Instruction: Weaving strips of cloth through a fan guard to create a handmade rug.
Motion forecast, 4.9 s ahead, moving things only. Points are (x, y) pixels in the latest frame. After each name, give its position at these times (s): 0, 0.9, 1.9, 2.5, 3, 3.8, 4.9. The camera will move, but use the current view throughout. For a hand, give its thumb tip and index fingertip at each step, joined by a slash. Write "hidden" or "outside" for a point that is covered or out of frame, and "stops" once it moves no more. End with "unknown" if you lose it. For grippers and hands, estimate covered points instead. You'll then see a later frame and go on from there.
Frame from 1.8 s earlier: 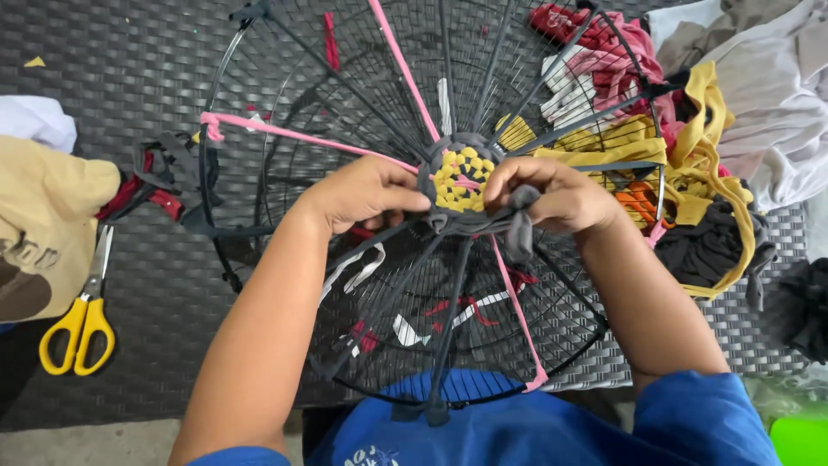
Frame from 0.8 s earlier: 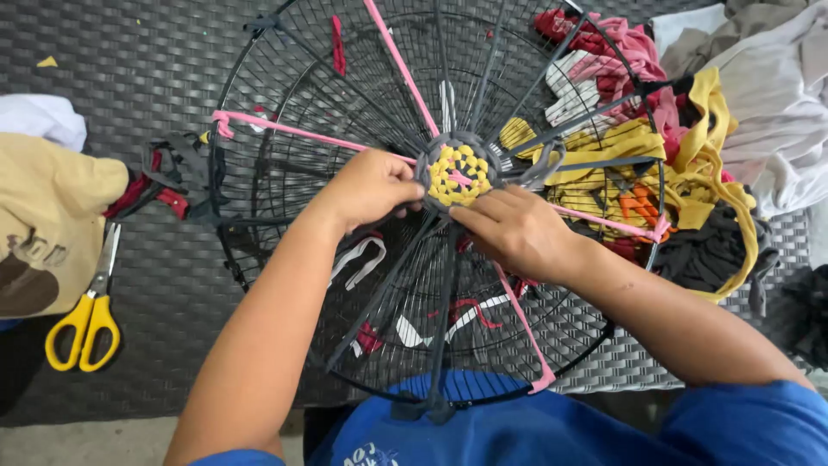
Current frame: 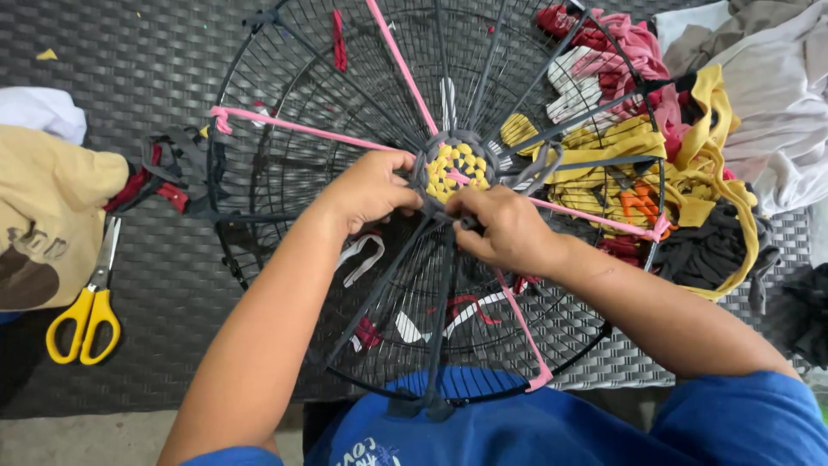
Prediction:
black wire fan guard with woven cloth: (455, 172) (420, 139) (436, 169) (434, 172) (434, 171) (433, 166) (432, 165)
dark gray cloth strip: (533, 172) (481, 194) (489, 234) (421, 128) (405, 193) (462, 210) (476, 206)
left hand: (419, 205)/(423, 182) (390, 151)/(387, 121) (386, 174)/(381, 157) (376, 199)/(380, 196) (374, 193)/(391, 173) (374, 200)/(393, 188) (375, 198)/(386, 190)
right hand: (455, 229)/(455, 213) (498, 220)/(489, 205) (513, 241)/(499, 232) (439, 130)/(435, 124) (401, 233)/(391, 225) (507, 223)/(486, 212) (509, 203)/(497, 172)

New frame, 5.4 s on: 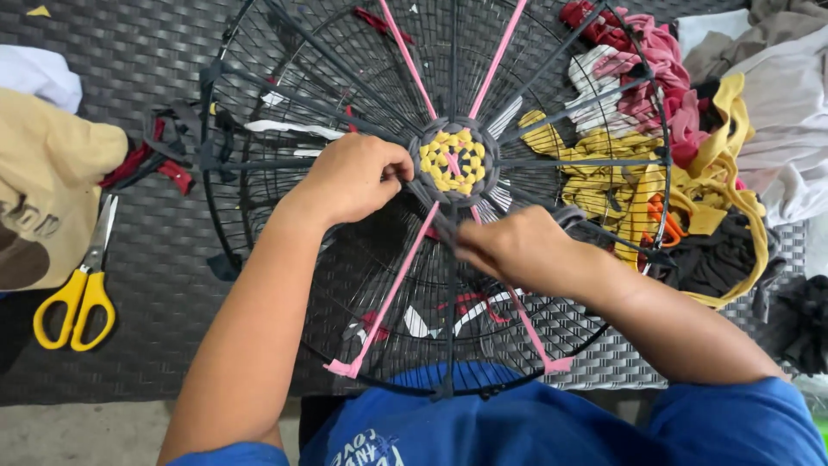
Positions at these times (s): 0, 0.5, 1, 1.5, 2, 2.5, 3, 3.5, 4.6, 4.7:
dark gray cloth strip: (453, 233) (504, 205) (518, 197) (539, 236) (583, 212) (503, 194) (462, 190) (481, 212) (532, 184) (585, 116)
left hand: (392, 185)/(401, 183) (395, 182)/(395, 192) (404, 186)/(409, 192) (419, 202)/(403, 191) (475, 208)/(474, 212) (486, 203)/(493, 192) (432, 210)/(443, 188) (470, 216)/(459, 219) (470, 225)/(454, 196) (454, 221)/(446, 192)
right hand: (467, 262)/(471, 248) (501, 206)/(501, 185) (512, 207)/(497, 198) (559, 236)/(549, 178) (617, 173)/(611, 146) (511, 206)/(508, 187) (481, 222)/(482, 208) (484, 231)/(486, 231) (555, 182)/(544, 162) (606, 119)/(596, 94)

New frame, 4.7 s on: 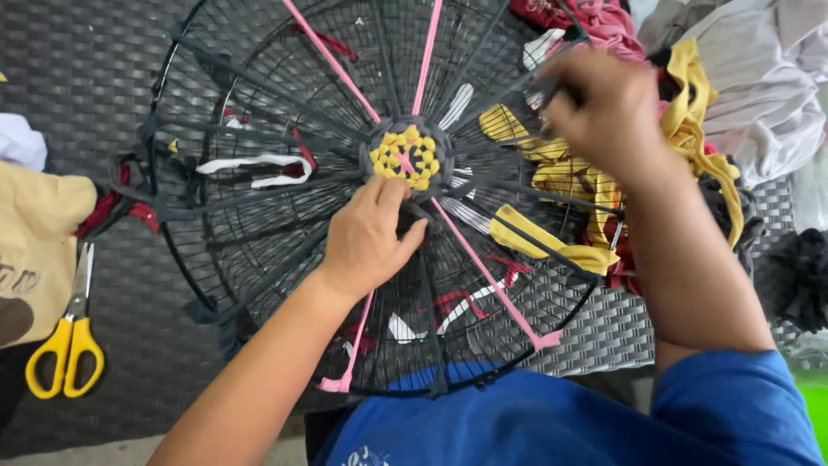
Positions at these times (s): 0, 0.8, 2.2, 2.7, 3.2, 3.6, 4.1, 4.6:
dark gray cloth strip: (533, 101) (483, 125) (524, 150) (483, 169) (482, 205) (472, 206) (478, 205) (514, 69)
left hand: (422, 222)/(408, 195) (399, 196)/(408, 209) (438, 200)/(435, 194) (447, 191)/(437, 186) (444, 192)/(440, 177) (441, 193)/(443, 179) (443, 200)/(446, 181) (430, 206)/(445, 197)
right hand: (556, 101)/(541, 78) (504, 130)/(496, 122) (538, 144)/(515, 119) (502, 174)/(497, 164) (502, 210)/(480, 193) (489, 207)/(474, 191) (488, 205)/(465, 191) (566, 15)/outside

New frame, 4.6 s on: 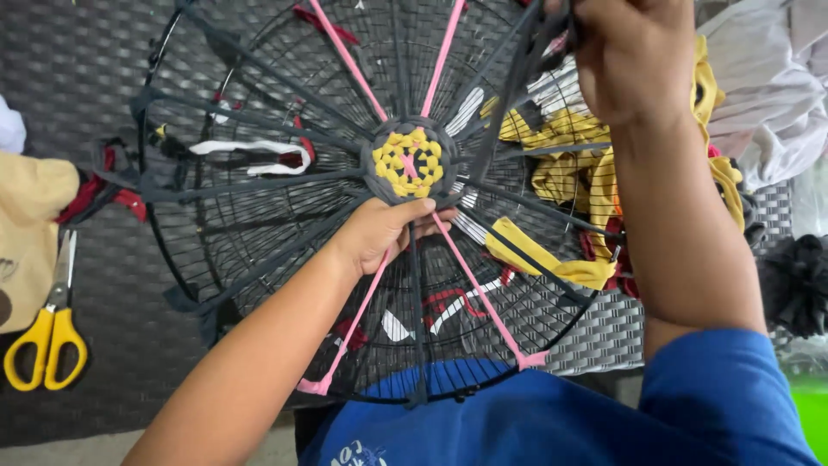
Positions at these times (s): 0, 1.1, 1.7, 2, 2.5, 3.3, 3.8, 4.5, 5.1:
dark gray cloth strip: (517, 71) (468, 155) (463, 143) (478, 147) (489, 155) (488, 146) (444, 51) (380, 61) (406, 72)
left hand: (427, 207)/(442, 198) (435, 200)/(440, 183) (429, 204)/(439, 193) (419, 222)/(404, 241) (468, 131)/(461, 130) (471, 98)/(466, 107) outside (327, 4)/outside outside
right hand: (573, 18)/outside (479, 165)/(475, 157) (469, 118)/(459, 112) (485, 138)/(471, 140) (495, 146)/(504, 137) (492, 117)/(487, 123) (475, 122)/(474, 108) (460, 160)/(450, 143) (461, 65)/(458, 67)

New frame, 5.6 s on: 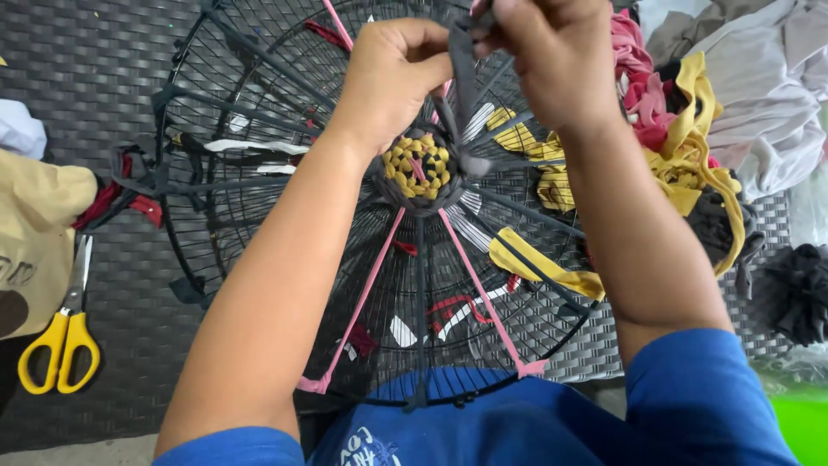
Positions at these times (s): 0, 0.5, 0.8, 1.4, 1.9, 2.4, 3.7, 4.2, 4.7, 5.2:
dark gray cloth strip: (462, 71) (471, 67) (466, 113) (432, 68) (368, 61) (368, 116) (400, 88) (390, 71) (375, 57) (374, 106)
left hand: (458, 59)/(468, 49) (424, 63)/(443, 51) (440, 102)/(453, 92) (444, 88)/(435, 53) (328, 5)/(341, 16) (350, 122)/(359, 92) (377, 101)/(394, 69) (388, 43)/(382, 12) (381, 82)/(393, 83) (368, 88)/(371, 77)
right hand: (501, 8)/(490, 1) (488, 49)/(483, 26) (486, 94)/(481, 81) (453, 69)/(447, 29) (422, 99)/(410, 57) (462, 102)/(460, 106) (462, 115)/(459, 120) (398, 94)/(386, 5) (403, 56)/(397, 45) (401, 92)/(369, 15)

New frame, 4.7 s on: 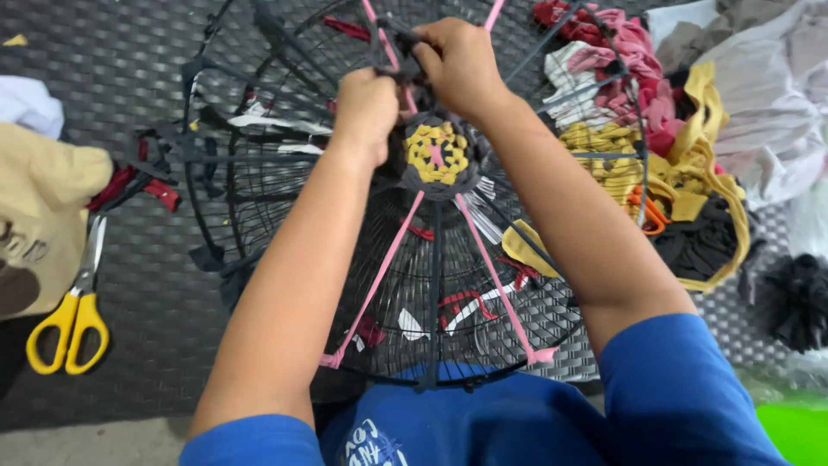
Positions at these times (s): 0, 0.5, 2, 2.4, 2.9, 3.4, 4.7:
dark gray cloth strip: (399, 54) (394, 102) (392, 76) (356, 103) (366, 123) (376, 163) (448, 225)
left hand: (402, 79)/(414, 80) (389, 84)/(393, 74) (311, 71)/(315, 65) (345, 131)/(340, 95) (369, 135)/(363, 118) (362, 148)/(356, 137) (384, 159)/(387, 137)
right hand: (425, 55)/(420, 44) (422, 89)/(396, 12) (385, 81)/(372, 69) (380, 102)/(366, 87) (398, 109)/(349, 77) (391, 181)/(360, 132) (465, 235)/(447, 213)

